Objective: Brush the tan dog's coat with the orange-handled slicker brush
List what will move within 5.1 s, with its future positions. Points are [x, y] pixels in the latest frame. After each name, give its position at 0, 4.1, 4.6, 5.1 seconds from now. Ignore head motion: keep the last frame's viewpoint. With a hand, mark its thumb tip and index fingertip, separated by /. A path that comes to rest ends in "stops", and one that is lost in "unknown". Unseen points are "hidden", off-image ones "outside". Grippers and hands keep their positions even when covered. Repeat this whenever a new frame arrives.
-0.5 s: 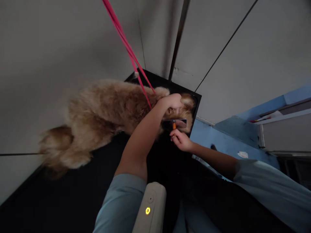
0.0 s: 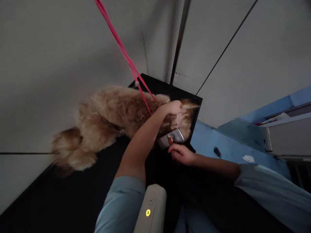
orange-handled slicker brush: [171, 140] [178, 119] [182, 123] [191, 112]
fluffy tan dog: [125, 115] [127, 139] [128, 140] [129, 141]
left hand: [184, 112]/[179, 113] [128, 146]/[139, 133] unknown
right hand: [172, 148]/[169, 148] [181, 121]/[180, 120] [180, 135]/[183, 140] [183, 143]/[181, 135]

